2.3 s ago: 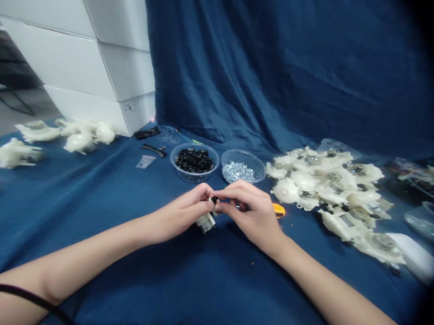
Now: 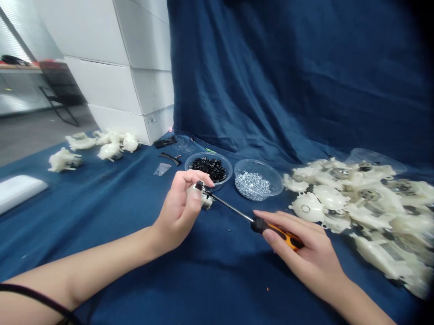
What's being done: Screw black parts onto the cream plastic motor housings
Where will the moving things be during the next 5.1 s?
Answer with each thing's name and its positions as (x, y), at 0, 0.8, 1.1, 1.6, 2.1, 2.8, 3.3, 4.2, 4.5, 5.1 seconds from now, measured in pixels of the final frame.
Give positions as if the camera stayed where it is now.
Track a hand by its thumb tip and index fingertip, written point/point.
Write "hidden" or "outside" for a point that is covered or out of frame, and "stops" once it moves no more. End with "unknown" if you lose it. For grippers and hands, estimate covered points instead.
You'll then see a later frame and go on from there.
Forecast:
cream plastic motor housing: (202, 196) (205, 198) (204, 198) (205, 200) (205, 201) (206, 200) (206, 197) (203, 193) (204, 205) (204, 232)
small black plastic part: (200, 186) (202, 187) (202, 184) (203, 186) (203, 186) (204, 185) (203, 181) (201, 179) (210, 176) (230, 222)
orange and black screwdriver: (258, 225) (260, 218) (260, 220) (259, 221) (264, 218) (260, 226) (259, 224) (267, 222) (264, 225) (265, 228)
left hand: (200, 190)/(203, 188) (203, 191)/(206, 189) (202, 187)/(206, 186) (204, 188)/(208, 188) (204, 188)/(208, 188) (204, 187)/(208, 188) (204, 184)/(209, 184) (199, 182)/(201, 179) (212, 187)/(210, 178) (221, 205)/(223, 210)
right hand: (265, 233)/(257, 217) (266, 225)/(258, 214) (263, 232)/(267, 220) (266, 233)/(268, 220) (269, 232)/(268, 217) (264, 231)/(256, 227) (261, 231)/(258, 223) (273, 221)/(264, 237) (271, 231)/(270, 228) (228, 228)/(227, 220)

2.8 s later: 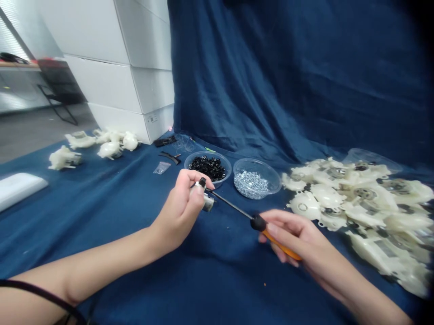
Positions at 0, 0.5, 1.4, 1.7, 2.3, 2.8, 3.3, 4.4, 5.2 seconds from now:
cream plastic motor housing: (204, 198) (205, 195) (201, 191) (203, 202) (202, 228) (201, 233) (204, 236) (204, 231) (207, 218)
small black plastic part: (203, 182) (202, 179) (199, 176) (208, 173) (228, 218) (226, 228) (233, 229) (228, 228) (229, 206)
left hand: (203, 185)/(206, 185) (202, 182)/(207, 182) (198, 180)/(199, 176) (211, 184)/(208, 175) (219, 202)/(221, 207) (222, 212)/(226, 218) (219, 213)/(222, 208) (222, 215)/(224, 218) (217, 199)/(232, 206)
right hand: (261, 227)/(253, 224) (258, 228)/(255, 220) (270, 218)/(261, 233) (268, 228)/(268, 226) (226, 223)/(225, 217) (229, 223)/(226, 233) (227, 250)/(237, 237) (229, 229)/(229, 230) (268, 237)/(274, 235)

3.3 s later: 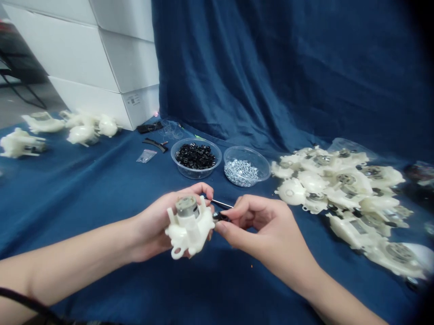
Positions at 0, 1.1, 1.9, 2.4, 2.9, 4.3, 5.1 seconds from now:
cream plastic motor housing: (191, 227) (190, 221) (194, 207) (193, 189) (195, 185) (186, 220) (188, 224)
small black plastic part: (221, 218) (216, 216) (218, 195) (192, 163) (192, 165) (214, 208) (216, 215)
orange and black screwdriver: (250, 213) (250, 213) (248, 215) (263, 204) (256, 206) hidden (254, 213)
left hand: (207, 202)/(210, 197) (210, 204)/(213, 207) (205, 188)/(221, 194) (192, 163)/(201, 167) (193, 167)/(202, 168) (206, 189)/(211, 198) (207, 200)/(212, 197)
right hand: (214, 239)/(225, 225) (217, 218)/(217, 219) (256, 224)/(261, 221) (275, 214)/(266, 195) (266, 218)/(256, 198) (219, 216)/(215, 200) (213, 236)/(221, 222)

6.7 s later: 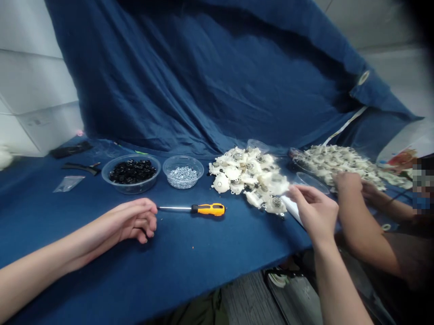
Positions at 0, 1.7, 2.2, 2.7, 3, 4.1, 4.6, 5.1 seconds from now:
cream plastic motor housing: (274, 184) (265, 185) stops
cream plastic motor housing: hidden outside (58, 159) (59, 176) (70, 180) (108, 203) (121, 215) (124, 219)
small black plastic part: hidden hidden hidden hidden (139, 176) (145, 215) (152, 199) (153, 198)
left hand: (158, 209)/(158, 216) outside (54, 155)/(68, 152) (56, 162)/(80, 161) (68, 168)/(89, 166) (108, 187)/(134, 185) (130, 196)/(146, 203) (136, 201)/(143, 205)
right hand: (292, 187)/(293, 186) (180, 185)/(179, 181) (159, 180)/(156, 174) (139, 183)/(143, 181) (143, 178)/(136, 176) (141, 220)/(145, 209) (153, 201)/(153, 193) (152, 202)/(150, 192)

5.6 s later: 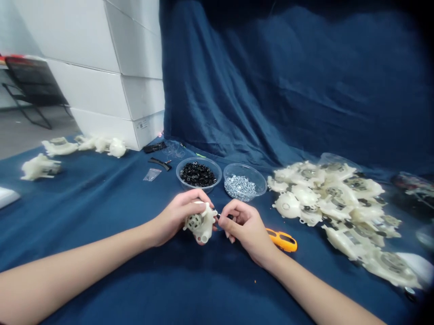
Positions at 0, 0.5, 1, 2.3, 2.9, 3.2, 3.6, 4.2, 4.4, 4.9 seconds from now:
cream plastic motor housing: (201, 222) (199, 220) (199, 221) (199, 221) (198, 222) (194, 226) (196, 227) (193, 236) stops
small black plastic part: (220, 217) (218, 213) (220, 211) (216, 215) (217, 218) (225, 211) (217, 213) (208, 208) (205, 204) (201, 201)
left hand: (210, 206)/(211, 208) (208, 200)/(208, 204) (209, 204)/(209, 207) (208, 201)/(209, 204) (206, 204)/(204, 200) (203, 212)/(209, 208) (208, 216)/(215, 207) (208, 213)/(213, 208) (207, 210)/(209, 207) (203, 205)/(206, 202)
right hand: (217, 223)/(223, 220) (220, 215)/(214, 208) (219, 217)/(221, 206) (217, 219)/(213, 212) (218, 222)/(213, 214) (225, 216)/(221, 211) (220, 220)/(217, 214) (248, 185)/(243, 181) (244, 186)/(245, 186) (239, 187)/(242, 187)

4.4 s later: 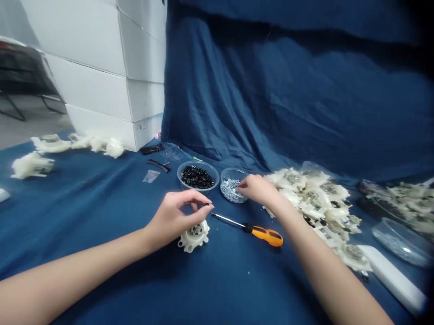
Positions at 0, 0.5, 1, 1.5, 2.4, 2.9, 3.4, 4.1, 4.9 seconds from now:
small black plastic part: (209, 204) (205, 201) hidden hidden (214, 207) (216, 210) (216, 211) (220, 218) (217, 212)
small silver screw: hidden hidden hidden (237, 181) (218, 207) (218, 210) (220, 213) (223, 218) hidden
left hand: (211, 209)/(212, 207) (207, 205)/(209, 203) (207, 203)/(212, 200) (208, 203)/(213, 199) (214, 209)/(217, 204) (216, 212)/(219, 207) (212, 217)/(218, 211) (214, 221)/(221, 216) (214, 215)/(221, 211)
right hand: (240, 189)/(240, 189) (235, 190)/(237, 190) (237, 187)/(235, 185) (237, 181)/(237, 181) (220, 213)/(218, 207) (220, 213)/(218, 208) (218, 211)/(218, 214) (225, 210)/(222, 229) (220, 214)/(219, 214)

